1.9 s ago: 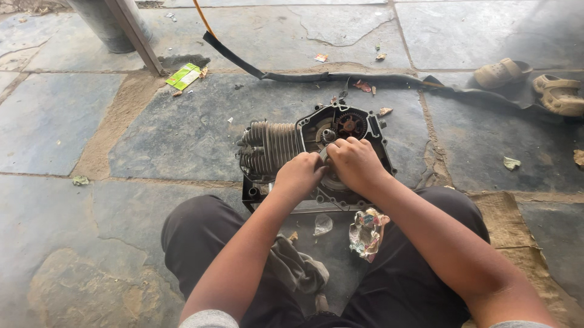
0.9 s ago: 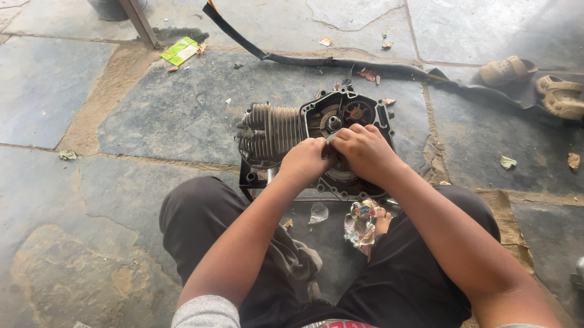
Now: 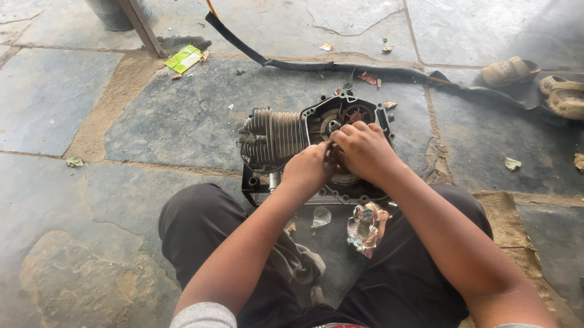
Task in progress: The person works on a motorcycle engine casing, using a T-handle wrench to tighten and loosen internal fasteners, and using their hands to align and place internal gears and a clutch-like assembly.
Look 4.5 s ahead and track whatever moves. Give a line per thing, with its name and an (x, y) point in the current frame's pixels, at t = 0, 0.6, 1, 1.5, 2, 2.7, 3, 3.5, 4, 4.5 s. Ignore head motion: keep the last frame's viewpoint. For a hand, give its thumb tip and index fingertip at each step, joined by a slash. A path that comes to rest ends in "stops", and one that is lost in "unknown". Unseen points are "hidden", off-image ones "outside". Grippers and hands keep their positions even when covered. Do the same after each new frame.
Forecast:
left hand: (335, 165)/(325, 154) (337, 157)/(332, 156) (341, 168)/(328, 163) (334, 166)/(329, 161) (336, 168)/(328, 161) (332, 166)/(324, 164) (336, 163)/(323, 166) (336, 166)/(321, 161) stops

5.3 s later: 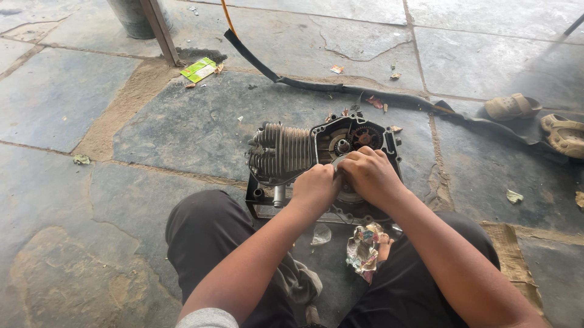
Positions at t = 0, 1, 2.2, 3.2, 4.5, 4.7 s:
right hand: (347, 175)/(340, 166) (348, 176)/(343, 163) (351, 175)/(341, 163) (350, 174)/(344, 164) (352, 168)/(353, 164) (353, 167)/(355, 162)

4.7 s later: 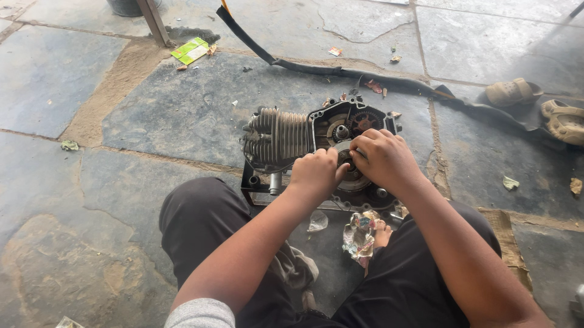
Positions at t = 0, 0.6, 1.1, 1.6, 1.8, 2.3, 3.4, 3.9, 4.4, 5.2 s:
left hand: (347, 167)/(329, 161) (341, 149)/(334, 158) (342, 147)/(342, 154) (339, 149)/(341, 153) (337, 156)/(341, 151) (339, 158)/(340, 156) (338, 162)/(335, 154) (345, 171)/(341, 150) (346, 173)/(343, 151) (336, 175)/(340, 166)
right hand: (353, 153)/(356, 148) (366, 153)/(373, 146) (382, 154)/(380, 152) (367, 153)/(365, 154) (364, 153)/(364, 155) (363, 159)/(365, 162) (364, 164)/(370, 161) (362, 172)/(363, 151) (363, 165)/(371, 151) (358, 172)/(361, 169)

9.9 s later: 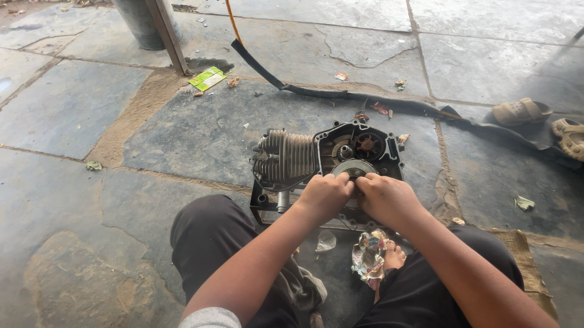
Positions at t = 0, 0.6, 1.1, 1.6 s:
right hand: (363, 198)/(365, 193) (362, 199)/(364, 191) (411, 155)/(404, 149) (369, 173)/(380, 176)

